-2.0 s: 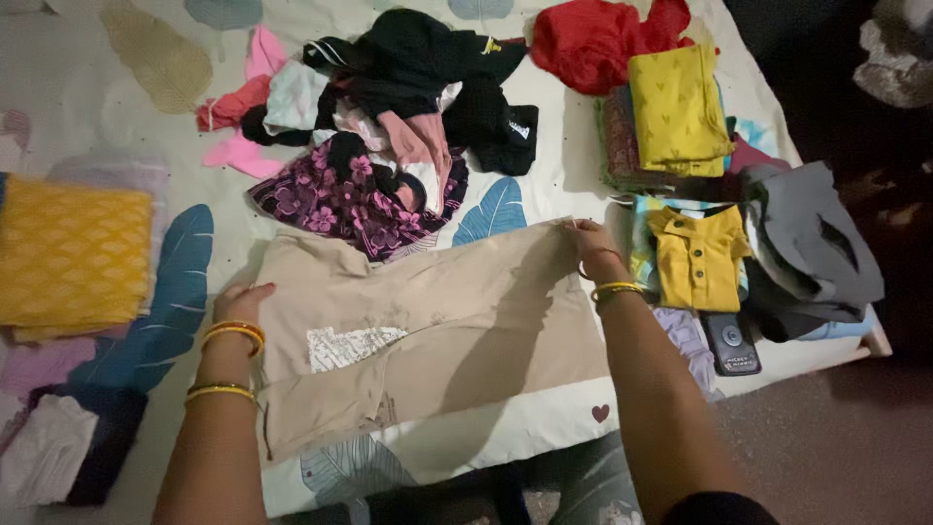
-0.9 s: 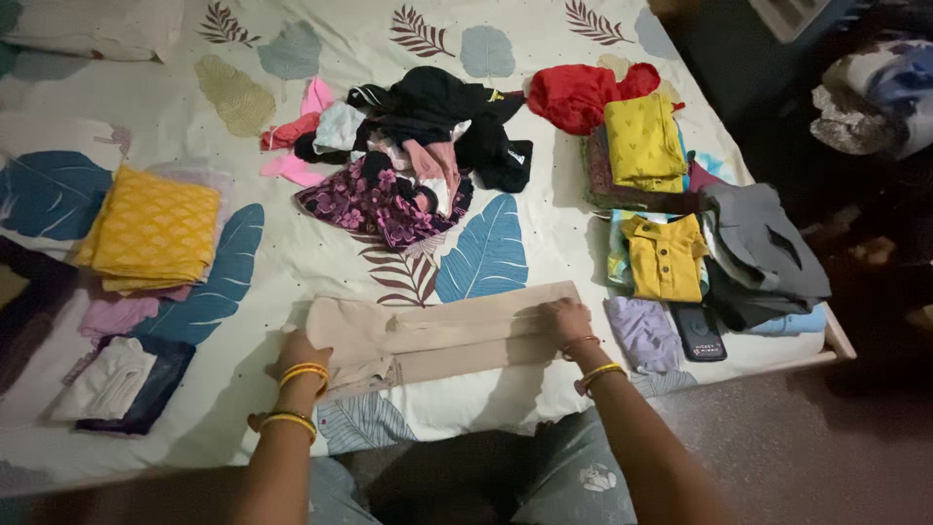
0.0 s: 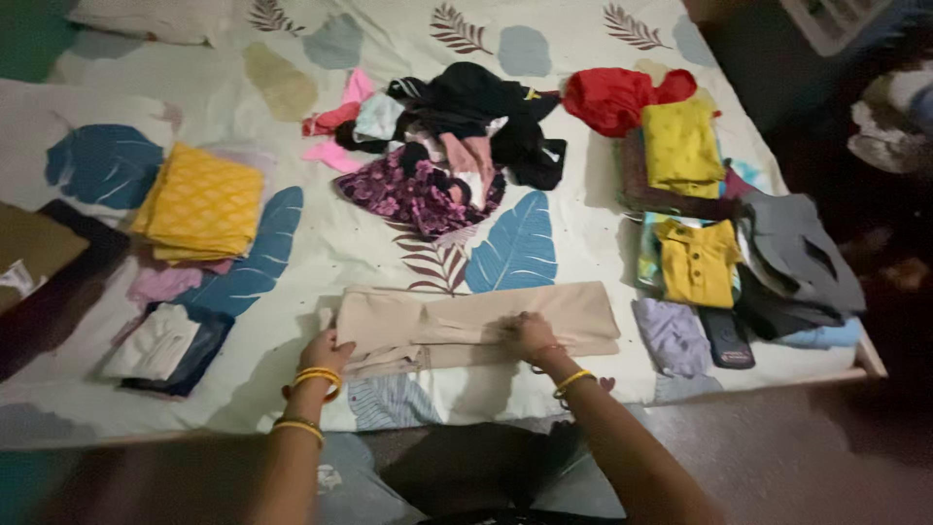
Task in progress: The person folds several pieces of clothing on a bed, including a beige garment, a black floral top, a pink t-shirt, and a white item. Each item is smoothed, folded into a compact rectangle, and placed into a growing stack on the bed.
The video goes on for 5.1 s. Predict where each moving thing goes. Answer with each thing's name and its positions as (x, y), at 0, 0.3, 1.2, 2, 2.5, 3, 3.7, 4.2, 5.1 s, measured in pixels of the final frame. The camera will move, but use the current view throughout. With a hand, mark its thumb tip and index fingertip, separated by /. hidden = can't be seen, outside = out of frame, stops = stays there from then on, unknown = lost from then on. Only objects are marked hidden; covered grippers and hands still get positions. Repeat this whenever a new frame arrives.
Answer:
left hand: (353, 344)/(341, 336) (359, 341)/(338, 331) (368, 344)/(340, 334) (343, 320)/(326, 335) (312, 309)/(308, 322) (409, 351)/(407, 343) (399, 351)/(382, 328) (400, 345)/(369, 320) (395, 372)/(370, 354)
right hand: (503, 339)/(505, 324) (430, 323)/(433, 304) (430, 329)/(432, 311) (491, 303)/(489, 295) (552, 294)/(550, 276) (422, 353)/(413, 330) (450, 387)/(445, 357) (462, 346)/(470, 307) (589, 321)/(592, 324)

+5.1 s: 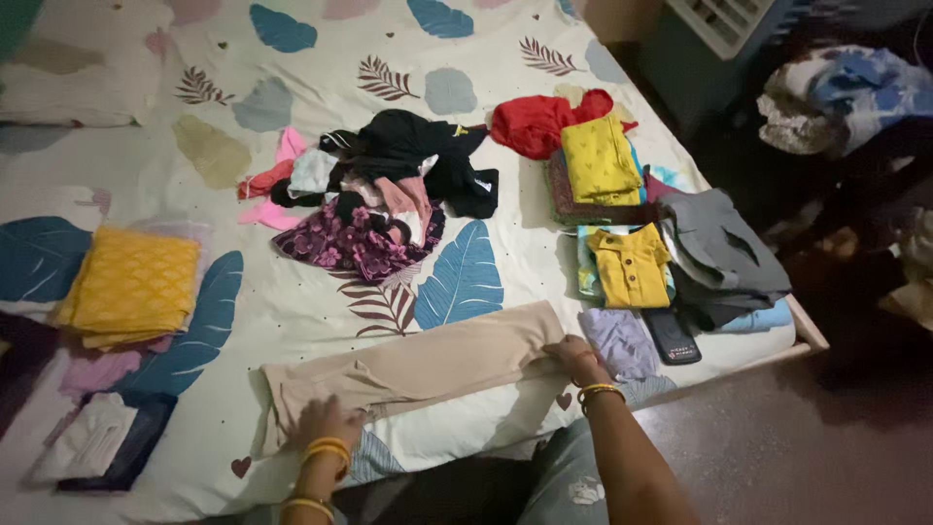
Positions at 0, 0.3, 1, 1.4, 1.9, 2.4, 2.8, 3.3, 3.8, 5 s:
beige trousers: (418, 369) (414, 373) (413, 368) (417, 368) (380, 374) (380, 380) (383, 368) (369, 381) (371, 378) (364, 374)
left hand: (359, 416)/(334, 401) (400, 379)/(396, 374) (398, 386)/(398, 381) (428, 379)/(432, 375) (393, 341)/(423, 336) (419, 374)/(413, 368) (367, 361)/(352, 342) (325, 390)/(311, 379) (360, 360)/(356, 340) (401, 425)/(374, 380)
right hand: (547, 338)/(553, 341) (529, 327)/(529, 324) (540, 350)/(538, 352) (548, 339)/(547, 342) (424, 390)/(426, 367) (451, 391)/(445, 380) (453, 376)/(452, 362) (429, 390)/(423, 376) (401, 377)/(391, 356) (424, 360)/(431, 353)

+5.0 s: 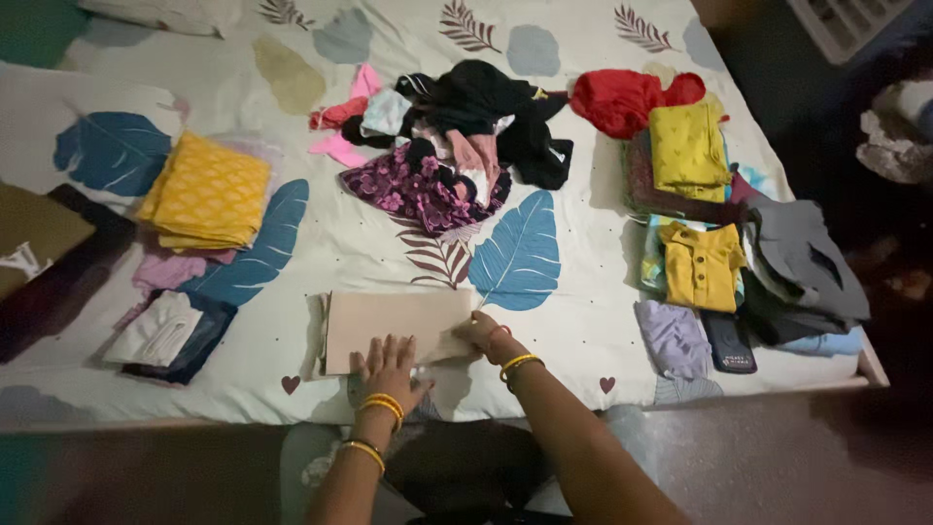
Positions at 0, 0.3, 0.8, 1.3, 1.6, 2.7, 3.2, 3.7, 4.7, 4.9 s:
beige trousers: (399, 327) (470, 323) (468, 334) (451, 327) (451, 327) (443, 330) (447, 327) (447, 326) (408, 317) (410, 324)
left hand: (432, 382)/(411, 334) (466, 391)/(457, 336) (486, 362)/(472, 335) (431, 324)/(439, 320) (427, 334)/(434, 320) (456, 348)/(442, 310) (446, 344)/(442, 311) (446, 345)/(442, 312) (377, 325)/(409, 323) (333, 328)/(393, 318)
right hand: (458, 325)/(464, 319) (525, 321)/(524, 312) (529, 332)/(530, 325) (473, 342)/(466, 317) (485, 335)/(481, 318) (439, 356)/(456, 313) (443, 362)/(457, 314) (441, 357)/(456, 312) (431, 335)/(425, 304) (439, 366)/(406, 348)

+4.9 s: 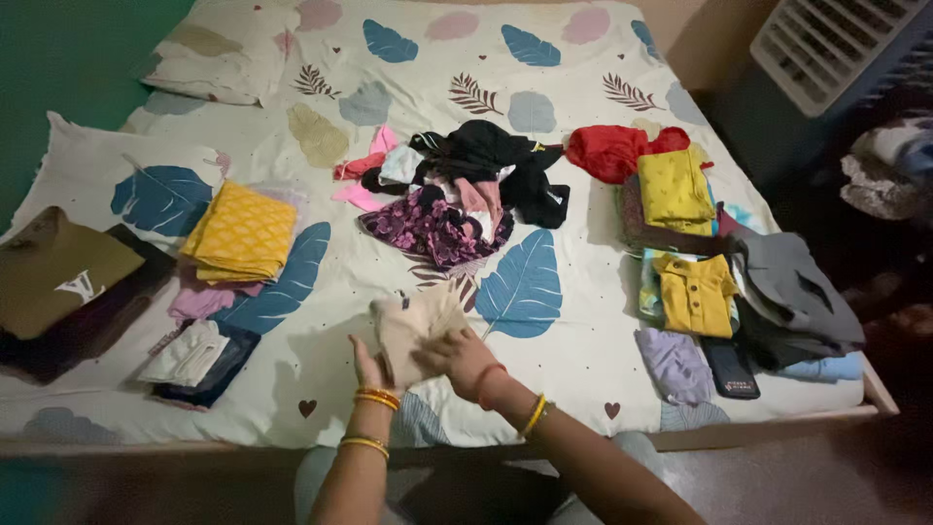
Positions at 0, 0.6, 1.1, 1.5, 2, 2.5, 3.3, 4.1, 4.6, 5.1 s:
beige trousers: (420, 332) (447, 362) (454, 361) (456, 371) (447, 362) (448, 366) (481, 371) (455, 383) (385, 368) (260, 322)
left hand: (350, 337)/(405, 330) (407, 358)/(408, 350) (422, 361)/(414, 358) (421, 364)/(420, 360) (433, 371)/(429, 368) (447, 381)/(448, 385) (458, 392)/(460, 391) (428, 377)/(440, 378) (348, 368)/(360, 362) (214, 333)/(226, 326)
right hand: (446, 369)/(416, 352) (474, 378)/(463, 360) (435, 375)/(439, 334) (433, 378)/(439, 338) (479, 368)/(486, 341) (497, 370)/(495, 372) (519, 345)/(499, 351) (466, 360)/(462, 352) (423, 321)/(400, 331) (365, 396)/(376, 337)

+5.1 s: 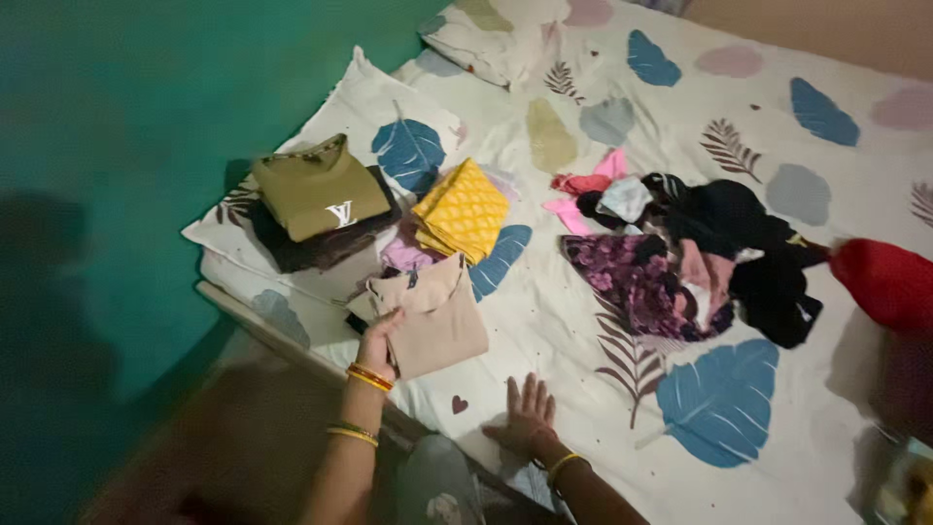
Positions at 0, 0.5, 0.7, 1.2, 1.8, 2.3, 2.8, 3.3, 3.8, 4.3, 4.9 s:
beige trousers: (430, 315) (315, 162) (312, 179) (337, 198) stops
black floral top: (641, 287) (641, 287) (641, 287) (641, 287) (641, 287) (641, 287) (635, 267) (627, 331) (701, 453) (707, 426) (635, 475)
dusty pink t-shirt: (704, 276) (704, 276) (704, 276) (704, 276) (704, 276) (704, 276) (689, 284) (668, 296) (711, 465) stops
left hand: (398, 311)/(407, 308) (272, 160)/(288, 149) (285, 173)/(285, 180) (405, 255)/(366, 231) (556, 455)/(559, 404) (615, 479)/(588, 396) (570, 413)/(579, 390) (582, 438)/(569, 402) (609, 419)/(575, 377) (606, 453)/(586, 419) (623, 442)/(624, 418)
right hand: (483, 429)/(514, 377) (483, 432)/(517, 382) (482, 433)/(515, 382) (483, 432)/(516, 383) (576, 458)/(584, 433) (632, 356)/(654, 339) (670, 278)/(676, 254) (616, 364)/(623, 345) (747, 439)/(738, 424) (714, 467)/(730, 473) (689, 492)/(692, 489)

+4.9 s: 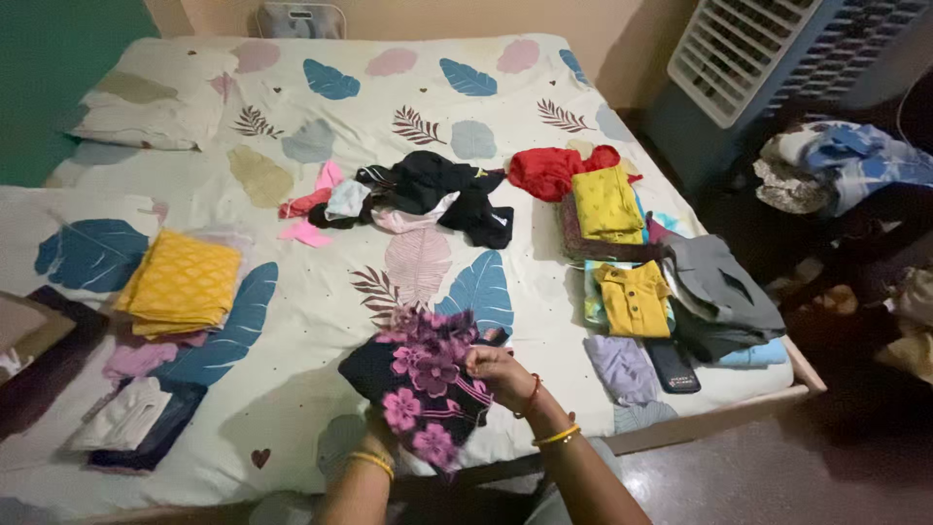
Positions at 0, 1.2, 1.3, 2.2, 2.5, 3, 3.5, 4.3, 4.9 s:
black floral top: (423, 386) (425, 396) (431, 391) (467, 386) (460, 387) (457, 383) (465, 383) (462, 388) (465, 395)
left hand: (430, 371)/(427, 353) (452, 361)/(439, 348) (460, 355)/(441, 338) (463, 352)/(462, 334) (422, 323)/(418, 315) (415, 322)/(421, 327) (441, 350)/(427, 326) (434, 375)/(443, 310) (429, 336)/(434, 325)
right hand: (470, 372)/(471, 368) (497, 352)/(492, 327) (483, 351)/(483, 325) (449, 383)/(447, 388) (448, 376)/(450, 376) (456, 341)/(467, 349) (473, 337)/(479, 323) (477, 340)/(471, 307) (467, 348)/(459, 339)

